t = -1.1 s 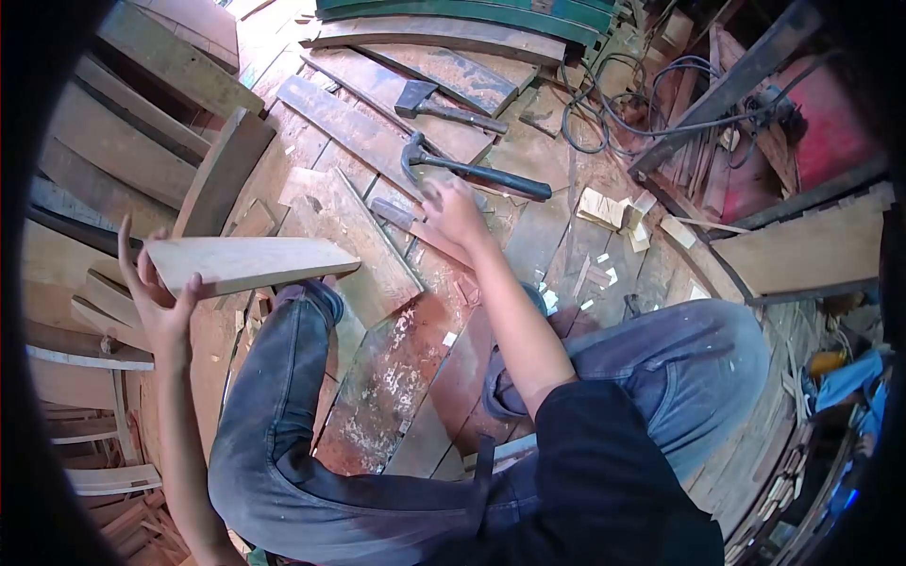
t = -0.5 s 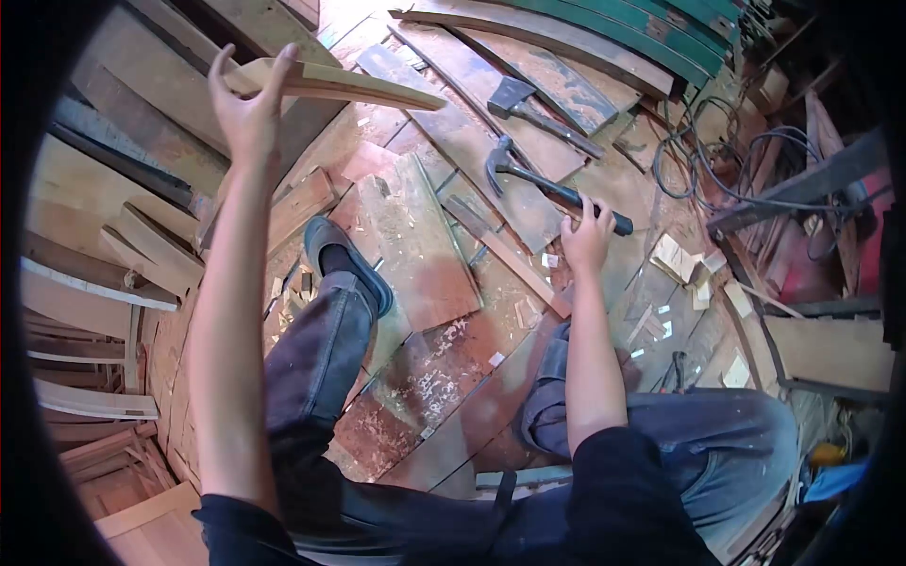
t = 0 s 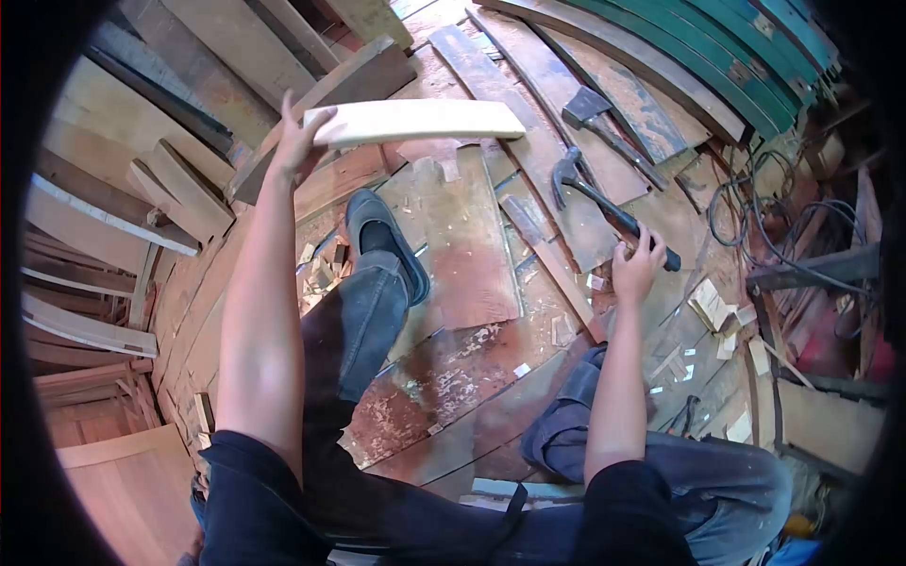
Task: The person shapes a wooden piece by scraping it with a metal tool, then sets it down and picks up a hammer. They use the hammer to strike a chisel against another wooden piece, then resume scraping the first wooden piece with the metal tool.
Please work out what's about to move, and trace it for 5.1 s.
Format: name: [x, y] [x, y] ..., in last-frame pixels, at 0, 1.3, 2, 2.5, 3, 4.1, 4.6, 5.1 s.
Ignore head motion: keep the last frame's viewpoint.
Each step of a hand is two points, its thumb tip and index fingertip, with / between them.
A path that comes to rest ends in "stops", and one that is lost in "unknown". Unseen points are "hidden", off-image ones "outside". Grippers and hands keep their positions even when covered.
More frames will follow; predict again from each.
pale curved wooden piece: [413, 120] [422, 160] stops
claw hammer with black handle: [609, 209] [695, 372] [707, 365] [691, 402] [694, 416] stops
left hand: [334, 112]/[303, 98] [552, 341]/[564, 336] [541, 336]/[551, 322] [501, 262]/[492, 253] [463, 279]/[473, 263] [461, 263]/[477, 251] [490, 282]/[494, 264] [488, 284]/[496, 265]
right hand: [624, 245]/[641, 224] [662, 410]/[661, 418] [663, 406]/[662, 411] [691, 441]/[696, 439] [641, 374]/[650, 362] [632, 359]/[638, 356] stops

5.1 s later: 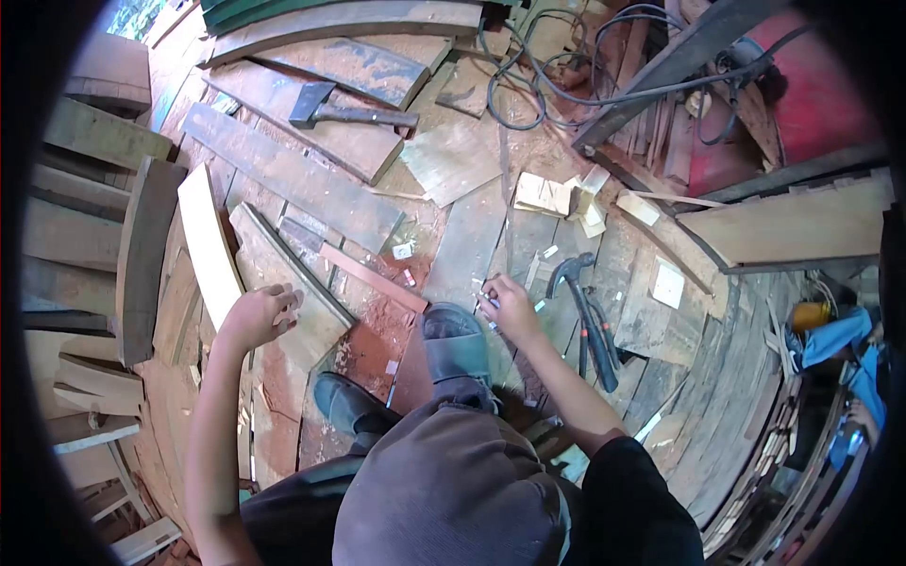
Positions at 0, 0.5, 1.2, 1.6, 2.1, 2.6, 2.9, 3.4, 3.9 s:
small wooden wedge: hidden hidden hidden hidden hidden [492, 297] [491, 296] [490, 291] [536, 307]
right hand: [482, 299]/[488, 292] [482, 298]/[487, 293] [482, 295]/[488, 293] [485, 296]/[491, 292] [481, 296]/[488, 289] [483, 296]/[488, 290] [482, 295]/[490, 288] [478, 296]/[487, 289] [543, 296]/[560, 285]

